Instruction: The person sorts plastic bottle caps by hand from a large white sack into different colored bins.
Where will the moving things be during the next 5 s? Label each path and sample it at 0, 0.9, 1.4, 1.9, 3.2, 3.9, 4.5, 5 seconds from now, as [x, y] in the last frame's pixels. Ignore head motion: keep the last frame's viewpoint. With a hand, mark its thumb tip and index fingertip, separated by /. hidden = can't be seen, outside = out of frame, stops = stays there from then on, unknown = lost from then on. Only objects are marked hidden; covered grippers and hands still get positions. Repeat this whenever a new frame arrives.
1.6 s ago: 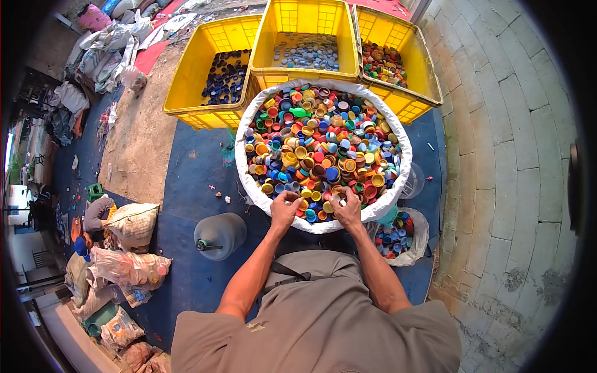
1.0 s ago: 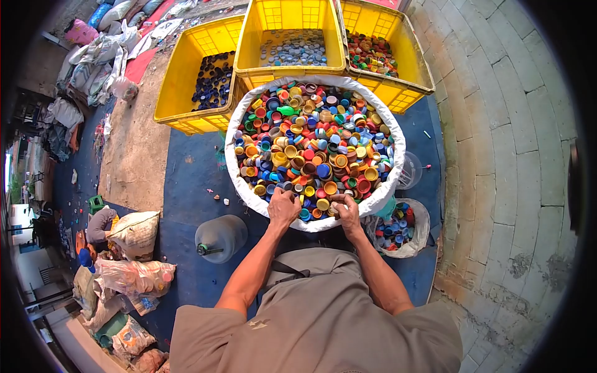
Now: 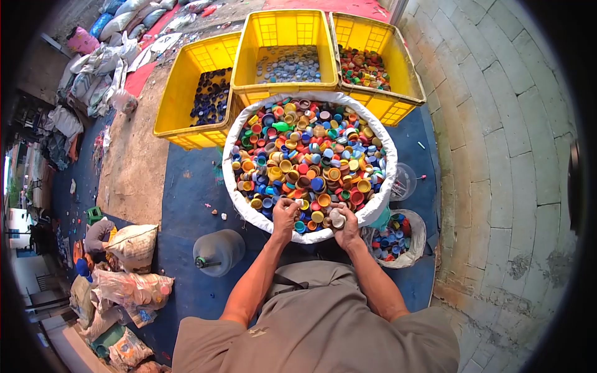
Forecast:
bunch of white bottle caps: [337, 218] [399, 78] hidden hidden hidden hidden hidden hidden
white bottle cap: [298, 202] [375, 70] hidden hidden hidden hidden hidden hidden
left hand: [299, 201]/[296, 202] [363, 52]/[375, 63] [294, 137]/[303, 137] [275, 219]/[275, 218] [321, 193]/[320, 171] [290, 198]/[275, 190] [302, 194]/[301, 191] [306, 190]/[317, 192]
right hand: [340, 210]/[332, 204] [417, 91]/[400, 79] [377, 177]/[379, 164] [326, 201]/[328, 189] [367, 207]/[356, 210] [325, 194]/[326, 188] [317, 200]/[318, 195] [316, 211]/[325, 189]

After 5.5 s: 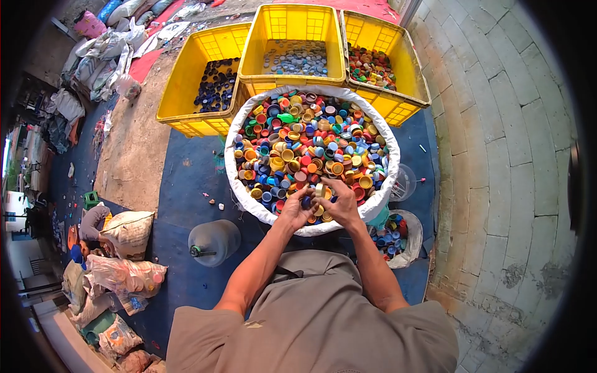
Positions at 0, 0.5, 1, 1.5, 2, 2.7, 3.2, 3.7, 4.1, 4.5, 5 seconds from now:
bunch of dark blue bottle caps: hidden [359, 211] [342, 222] hidden hidden [286, 200] [240, 186] hidden hidden hidden hidden
bunch of dark blue bottle caps: [306, 201] [290, 198] [274, 195] [257, 192] [244, 208] [252, 211] [223, 183] hidden hidden hidden hidden
cream bottle cap with white inside: [319, 190] [341, 169] stops
left hand: [304, 186]/[311, 188] [277, 190]/[276, 188] [286, 175]/[270, 175] [248, 177]/[258, 176] [238, 208]/[242, 202] [243, 203]/[251, 199] [213, 173]/[221, 172] [164, 147]/[175, 143] [250, 197]/[244, 193] [265, 186]/[255, 175] [264, 181]/[257, 170]
right hand: [319, 199]/[324, 178] [359, 199]/[357, 190] [342, 208]/[337, 203] [302, 201]/[305, 193] [274, 188]/[275, 172] [287, 183]/[278, 180] [244, 176]/[239, 174] [228, 138]/[234, 122] [312, 220]/[310, 208] [331, 201]/[331, 191] [326, 213]/[325, 204]

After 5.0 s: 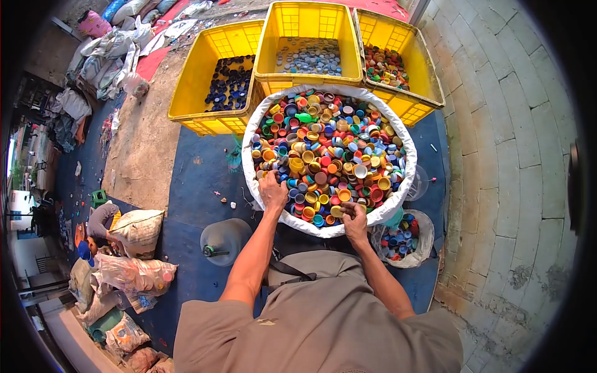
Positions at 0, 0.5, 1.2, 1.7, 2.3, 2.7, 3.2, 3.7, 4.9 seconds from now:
bunch of dark blue bottle caps: hidden [269, 181] [253, 230] hidden hidden hidden [253, 222] [249, 233] [323, 189]
dark blue bottle cap: hidden hidden hidden [294, 178] [333, 219] [332, 216] hidden hidden hidden
left hand: [284, 182]/[276, 171] [278, 179]/[272, 175] [248, 217]/[249, 221] [267, 201]/[263, 203] [282, 178]/[277, 172] [278, 174]/[274, 169] [251, 213]/[254, 205] [246, 222]/[248, 218] [320, 175]/[331, 178]
right hand: [345, 215]/[345, 205] [333, 210]/[331, 200] [283, 179]/[282, 162] [293, 182]/[301, 169] [340, 209]/[333, 206] [336, 206]/[331, 204] [287, 196]/[292, 193] [273, 184]/[280, 175] [340, 191]/[342, 182]

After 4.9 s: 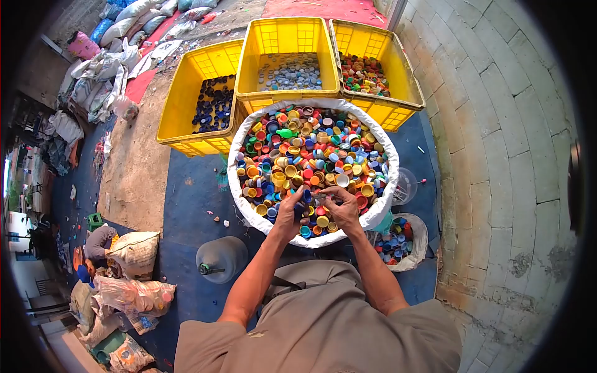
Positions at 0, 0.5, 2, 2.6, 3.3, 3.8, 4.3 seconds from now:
bunch of dark blue bottle caps: [303, 200] [294, 211] hidden hidden hidden hidden hidden
left hand: [299, 187]/[310, 190] [291, 193]/[300, 200] [125, 180]/[141, 171] [245, 234]/[256, 243] [267, 233]/[269, 233] [269, 224]/[261, 215] [268, 212]/[267, 204]
right hand: [321, 201]/[322, 192] [302, 203]/[305, 183] [243, 155]/[244, 143] [262, 207]/[267, 194] [315, 207]/[311, 208] [315, 212]/[314, 211] [314, 217]/[313, 214]

